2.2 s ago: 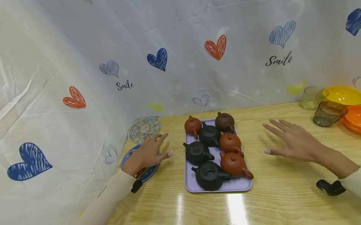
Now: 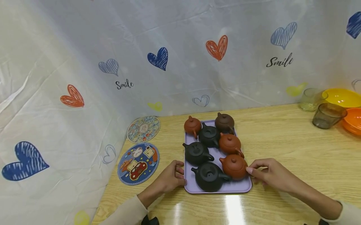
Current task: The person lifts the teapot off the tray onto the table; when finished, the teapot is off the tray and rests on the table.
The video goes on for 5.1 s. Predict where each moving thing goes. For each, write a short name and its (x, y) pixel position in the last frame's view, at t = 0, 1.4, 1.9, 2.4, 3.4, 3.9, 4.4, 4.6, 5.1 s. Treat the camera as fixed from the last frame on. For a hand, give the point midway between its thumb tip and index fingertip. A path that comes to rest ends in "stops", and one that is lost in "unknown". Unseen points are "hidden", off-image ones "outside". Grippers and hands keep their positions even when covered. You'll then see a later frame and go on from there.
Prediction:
red clay teapot: (234, 166) (251, 135) (251, 121) (248, 118) (243, 112) stops
right hand: (246, 173) (266, 138) (263, 122) (258, 116) (251, 110) (256, 107) (257, 120) (254, 133) (241, 152)

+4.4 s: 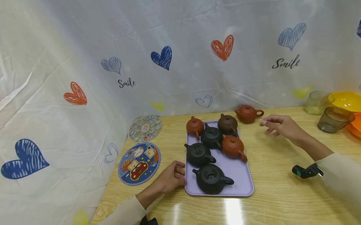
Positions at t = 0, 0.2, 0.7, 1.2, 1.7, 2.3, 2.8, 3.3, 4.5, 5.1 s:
red clay teapot: (232, 146) (232, 146) (232, 146) (232, 146) (233, 150) (237, 148) (240, 147) (248, 140) (259, 128) (253, 130)
right hand: (261, 123) (258, 135) (244, 155) (239, 157) (243, 155) (248, 153) (252, 151) (260, 143) (270, 125) (262, 127)

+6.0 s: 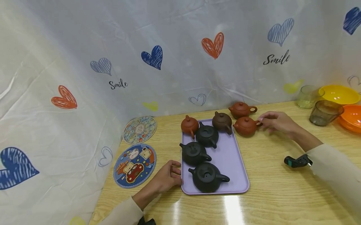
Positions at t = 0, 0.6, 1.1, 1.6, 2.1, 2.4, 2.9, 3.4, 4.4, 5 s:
black clay teapot: (206, 178) (206, 178) (206, 178) (206, 178) (207, 177) (207, 177) (211, 176) (217, 171) (241, 160) (252, 152)
right hand: (258, 119) (257, 131) (238, 157) (224, 177) (221, 183) (220, 182) (225, 179) (234, 175) (258, 161) (269, 152)

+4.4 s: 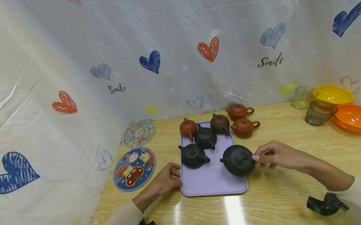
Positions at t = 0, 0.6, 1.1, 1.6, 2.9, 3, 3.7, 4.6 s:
black clay teapot: (239, 161) (249, 152) (255, 148) (256, 148) (252, 149) stops
right hand: (254, 161) (266, 151) (272, 148) (271, 147) (266, 147) (266, 145) (256, 140) (209, 157)

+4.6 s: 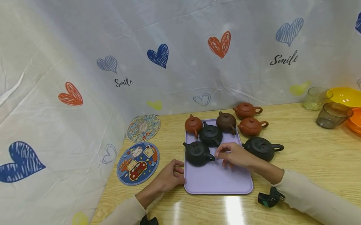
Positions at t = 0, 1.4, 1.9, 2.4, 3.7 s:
black clay teapot: (197, 154) (197, 155) (200, 152) (207, 153) (233, 166)
right hand: (215, 157) (207, 160) (212, 157) (221, 159) (254, 171)

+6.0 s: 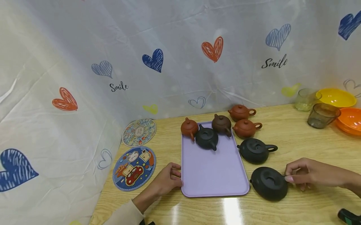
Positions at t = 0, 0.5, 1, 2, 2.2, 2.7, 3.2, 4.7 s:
black clay teapot: (206, 138) (206, 138) (206, 138) (206, 138) (206, 138) (206, 138) (207, 138) (225, 136)

